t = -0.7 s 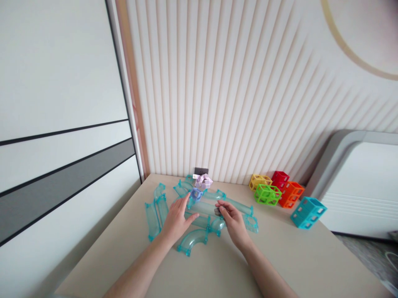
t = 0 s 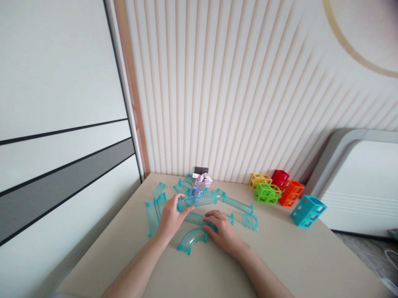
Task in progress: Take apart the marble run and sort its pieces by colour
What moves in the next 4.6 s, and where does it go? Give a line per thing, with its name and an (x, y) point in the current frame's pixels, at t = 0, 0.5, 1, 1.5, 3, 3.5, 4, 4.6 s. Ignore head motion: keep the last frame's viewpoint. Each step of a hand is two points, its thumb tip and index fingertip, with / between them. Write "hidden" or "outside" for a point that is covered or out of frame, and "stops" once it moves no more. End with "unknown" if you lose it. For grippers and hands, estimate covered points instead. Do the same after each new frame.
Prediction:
curved clear teal tube: (192, 238) (197, 237) (197, 237) (197, 236) (229, 256) (228, 253) stops
right hand: (204, 226)/(201, 221) (212, 221)/(206, 220) (216, 221)/(207, 215) (214, 227)/(207, 226) (217, 229)/(207, 218) (214, 223)/(210, 214) (217, 211)/(213, 204) (222, 207)/(217, 197)

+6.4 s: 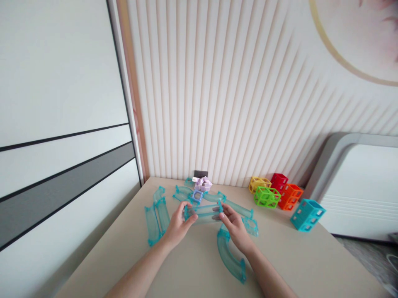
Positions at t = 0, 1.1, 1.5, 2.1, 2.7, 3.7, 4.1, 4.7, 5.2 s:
straight clear teal tube: (204, 211) (207, 203) stops
left hand: (196, 214)/(191, 206) (191, 207)/(190, 201) (191, 208)/(191, 200) (192, 207)/(191, 200) (191, 207)/(190, 200) (191, 207)/(190, 199) (191, 207)/(189, 199) (191, 207)/(190, 199) (194, 212)/(192, 202)

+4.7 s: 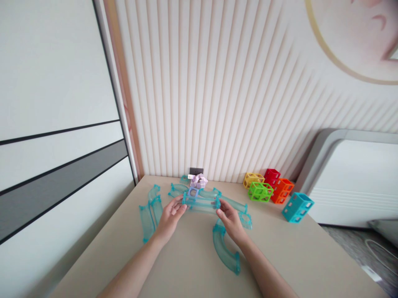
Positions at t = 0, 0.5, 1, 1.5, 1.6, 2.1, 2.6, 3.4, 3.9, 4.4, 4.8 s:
straight clear teal tube: (201, 199) (203, 200) (203, 203) (202, 200) (201, 199) (201, 200) (200, 201) (193, 195) stops
long clear teal track piece: (234, 204) (234, 204) (230, 203) (228, 201) (227, 201) (228, 199) (227, 205) (218, 204) hidden hidden hidden
small dark-handled screwdriver: hidden hidden hidden hidden hidden hidden hidden (226, 207) (222, 203) (219, 208) (216, 208)
left hand: (185, 204)/(185, 197) (188, 209)/(187, 200) (188, 208)/(187, 199) (186, 205)/(184, 197) (186, 205)/(184, 197) (186, 205)/(184, 197) (186, 205)/(184, 197) (180, 200)/(177, 194) stops
right hand: (217, 210)/(214, 201) (219, 208)/(216, 197) (223, 202)/(218, 194) (229, 206)/(229, 201) (230, 207)/(229, 202) (235, 202)/(230, 198) (234, 206)/(226, 201) (225, 208)/(220, 205) (224, 202)/(222, 210) (212, 212)/(223, 213) (209, 209)/(221, 209)

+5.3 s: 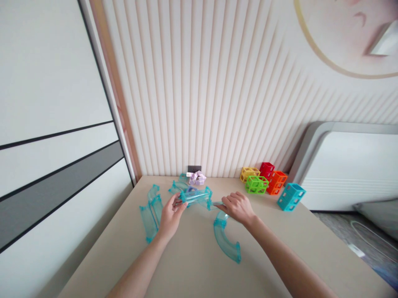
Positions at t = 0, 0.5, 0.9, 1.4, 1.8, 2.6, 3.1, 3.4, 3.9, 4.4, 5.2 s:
straight clear teal tube: (196, 195) (198, 196) (197, 196) (198, 196) (199, 200) (195, 196) (195, 196) (194, 196) (196, 196) (195, 229) (191, 235)
long clear teal track piece: hidden hidden hidden hidden hidden (219, 194) (216, 198) (215, 197) (220, 187) (207, 197) (209, 196)
small dark-handled screwdriver: (221, 204) (225, 200) (225, 199) (226, 199) (228, 199) (224, 199) (219, 200) (219, 200) (225, 191) hidden hidden
left hand: (185, 202)/(181, 194) (187, 203)/(181, 194) (188, 203)/(182, 195) (188, 204)/(183, 195) (191, 207)/(186, 197) (185, 201)/(180, 194) (184, 200)/(180, 193) (184, 201)/(180, 194) (184, 201)/(180, 194) (180, 237)/(178, 224) (180, 247)/(177, 226)
right hand: (216, 202)/(227, 205) (218, 199)/(228, 205) (218, 196)/(225, 205) (220, 196)/(226, 204) (224, 196)/(229, 203) (214, 200)/(222, 194) (214, 202)/(216, 199) (216, 201)/(217, 203) (219, 192)/(222, 191) (213, 205)/(209, 194) (193, 240)/(186, 224)

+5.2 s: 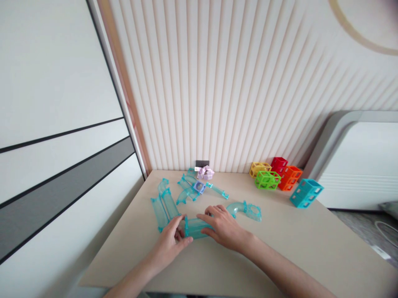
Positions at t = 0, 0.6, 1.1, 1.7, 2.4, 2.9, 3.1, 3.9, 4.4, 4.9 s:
straight clear teal tube: (200, 227) (204, 226) (203, 227) (203, 227) (203, 228) (202, 229) (202, 230) (225, 189) (240, 176) (232, 176)
left hand: (190, 237)/(187, 218) (190, 234)/(188, 221) (190, 234)/(187, 220) (187, 238)/(185, 219) (185, 240)/(184, 224) (186, 240)/(185, 226) (186, 240)/(185, 227) (211, 196)/(209, 186) (229, 179)/(230, 173) (226, 175)/(222, 173)
right hand: (203, 232)/(196, 216) (216, 233)/(210, 209) (220, 233)/(216, 211) (220, 235)/(217, 214) (221, 236)/(218, 216) (221, 238)/(217, 218) (222, 238)/(217, 218) (240, 197)/(237, 183) (252, 183)/(250, 175) (243, 181)/(241, 175)

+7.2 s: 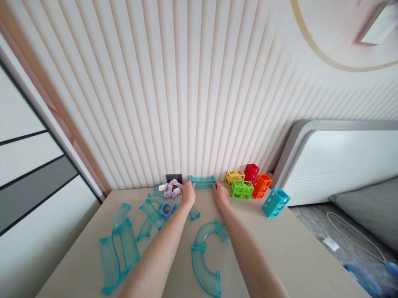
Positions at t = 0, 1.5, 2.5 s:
left hand: (196, 184)/(192, 183) (196, 188)/(194, 186) (188, 202)/(192, 197)

